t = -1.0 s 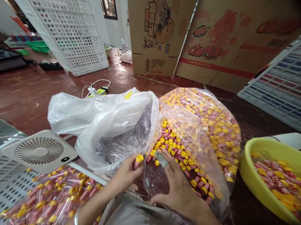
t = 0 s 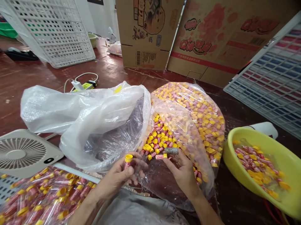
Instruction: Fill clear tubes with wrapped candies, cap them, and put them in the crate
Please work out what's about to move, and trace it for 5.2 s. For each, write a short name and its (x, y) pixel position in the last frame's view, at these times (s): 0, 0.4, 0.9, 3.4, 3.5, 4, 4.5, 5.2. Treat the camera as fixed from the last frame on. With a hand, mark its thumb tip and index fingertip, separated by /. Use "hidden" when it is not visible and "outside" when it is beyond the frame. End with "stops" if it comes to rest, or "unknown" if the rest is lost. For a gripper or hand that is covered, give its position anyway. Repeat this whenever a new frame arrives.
pink candy with yellow cap: (128, 161) (139, 166) (128, 160) hidden hidden hidden hidden hidden
pink candy with yellow cap: (161, 156) (151, 165) (137, 158) hidden hidden hidden hidden hidden
pink candy with yellow cap: hidden hidden hidden (168, 159) (168, 159) (161, 163) (145, 166) (138, 169)
clear plastic tube: (127, 167) (137, 172) (127, 165) hidden hidden hidden hidden hidden
clear plastic tube: (137, 167) (146, 174) (135, 164) hidden hidden hidden hidden hidden
clear plastic tube: hidden hidden hidden hidden hidden (124, 156) (144, 174) (135, 175)
left hand: (137, 168)/(141, 159) (151, 173)/(152, 168) (143, 165)/(140, 163) (88, 164)/(94, 160) (98, 153)/(107, 149) (132, 154)/(133, 149) (150, 169)/(146, 170) (120, 138)/(129, 137)
right hand: (165, 158)/(167, 156) (153, 166)/(151, 164) (142, 185)/(147, 157) (174, 159)/(169, 159) (172, 160)/(169, 161) (164, 165)/(167, 161) (138, 189)/(144, 162) (167, 162)/(161, 164)

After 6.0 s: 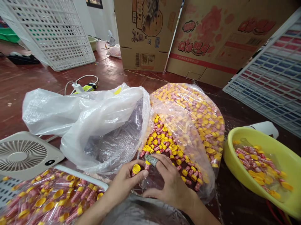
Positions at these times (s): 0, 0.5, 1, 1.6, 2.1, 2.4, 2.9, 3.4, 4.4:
pink candy with yellow cap: (136, 169) (129, 159) (127, 141) (135, 169) (121, 177) hidden hidden hidden hidden
pink candy with yellow cap: (147, 166) (137, 160) (130, 137) (143, 169) (130, 175) hidden hidden hidden hidden
pink candy with yellow cap: hidden hidden (170, 165) (151, 170) (137, 177) hidden hidden hidden hidden
pink candy with yellow cap: hidden hidden hidden hidden hidden hidden (165, 167) (150, 158) (130, 130)
clear plastic tube: (133, 174) (128, 163) (130, 167) (133, 173) (120, 180) hidden hidden hidden hidden
clear plastic tube: hidden hidden hidden hidden hidden hidden hidden (139, 170) (129, 133)
left hand: (150, 171)/(148, 171) (141, 162)/(141, 157) (126, 138)/(130, 137) (153, 178)/(149, 174) (135, 185)/(133, 178) unknown
right hand: (142, 186)/(148, 163) (146, 184)/(150, 157) (173, 166)/(169, 163) (151, 180)/(150, 167) (145, 196)/(148, 165) (180, 173)/(174, 172) (166, 168)/(165, 171) (156, 160)/(154, 157) (190, 179)/(190, 172)

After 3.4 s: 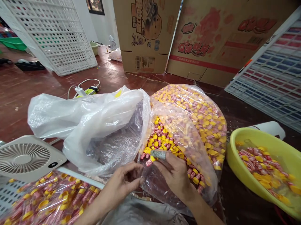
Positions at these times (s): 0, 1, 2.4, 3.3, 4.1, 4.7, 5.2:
pink candy with yellow cap: (150, 161) (131, 132) (134, 170) (132, 162) (119, 165) (138, 173) (80, 197)
pink candy with yellow cap: hidden hidden (151, 169) (140, 160) (127, 162) (145, 172) (85, 190)
pink candy with yellow cap: hidden hidden hidden hidden (167, 168) (152, 169) (92, 189)
clear plastic tube: (139, 173) (129, 135) (131, 173) (131, 166) (117, 168) (136, 177) hidden
left hand: (145, 178)/(144, 176) (134, 134)/(134, 138) (143, 174)/(146, 173) (146, 164)/(146, 162) (134, 165)/(132, 162) (154, 175)/(154, 174) (103, 188)/(102, 182)
right hand: (156, 163)/(154, 159) (193, 182)/(192, 175) (158, 167)/(158, 166) (147, 187)/(150, 159) (167, 170)/(166, 170) (146, 192)/(151, 165) (139, 153)/(139, 132)

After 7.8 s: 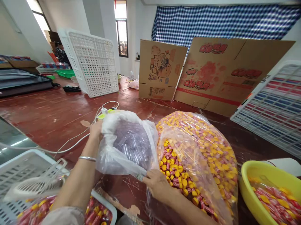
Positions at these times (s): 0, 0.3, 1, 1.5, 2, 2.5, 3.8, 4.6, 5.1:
small white portable fan: (33, 187) (33, 187) outside outside (40, 193) (27, 173) (152, 50) (164, 129) (165, 130)
left hand: (111, 118)/(110, 116) (77, 167)/(79, 163) (7, 188)/(12, 187) (17, 178)/(32, 170) (55, 156)/(68, 151) (2, 145)/(25, 132) (74, 66)/(77, 50) (154, 136)/(155, 131) (156, 133)/(157, 133)
right hand: (149, 182)/(146, 183) (146, 178)/(143, 179) (136, 173)/(134, 170) (38, 217)/(48, 211) (69, 188)/(73, 184) (72, 160)/(62, 163) (155, 84)/(160, 79) (171, 136)/(171, 135) (172, 141)/(173, 137)

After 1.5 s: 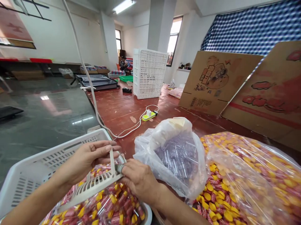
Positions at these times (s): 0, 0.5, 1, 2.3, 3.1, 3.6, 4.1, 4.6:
small white portable fan: (96, 186) (114, 163) (113, 146) (288, 60) (219, 149) (218, 150) (217, 150) (221, 158)
left hand: (116, 148)/(118, 145) (128, 140)/(132, 138) (113, 123)/(117, 117) (176, 76)/(177, 64) (202, 151)/(203, 146) (203, 148)/(204, 149) (202, 150)/(199, 147) (202, 157)/(201, 155)
right hand: (116, 181)/(119, 180) (126, 168)/(129, 166) (132, 147)/(127, 146) (282, 103)/(276, 96) (228, 159)/(224, 159) (224, 166)/(225, 161) (225, 165)/(226, 162) (229, 176)/(232, 173)

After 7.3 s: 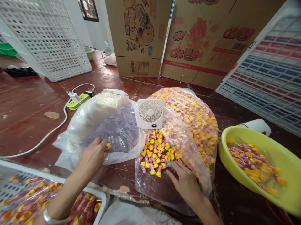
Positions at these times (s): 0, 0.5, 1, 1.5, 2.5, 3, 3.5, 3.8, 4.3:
pink candy with yellow cap: (108, 146) (135, 180) (141, 179) (121, 154) (129, 179) (129, 179) hidden hidden hidden
pink candy with yellow cap: hidden (161, 172) (150, 175) (125, 150) (138, 178) (137, 175) hidden hidden hidden
pink candy with yellow cap: hidden hidden hidden hidden hidden hidden hidden (158, 171) (145, 165)
clear plastic tube: (105, 149) (131, 183) (139, 184) (134, 183) (126, 181) (127, 183) hidden hidden hidden
left hand: (106, 146)/(106, 146) (145, 182)/(149, 175) (154, 184)/(153, 185) (115, 154)/(125, 150) (143, 186)/(144, 179) (147, 181)/(145, 182) (68, 209)/(74, 204) (110, 150)/(118, 150) (137, 178)/(137, 174)
right hand: (169, 170)/(170, 173) (169, 170)/(166, 175) (146, 202)/(151, 174) (159, 170)/(161, 162) (155, 171)/(159, 181) (135, 200)/(140, 174) (167, 169)/(161, 171) (160, 169)/(159, 170) (150, 165)/(151, 161)

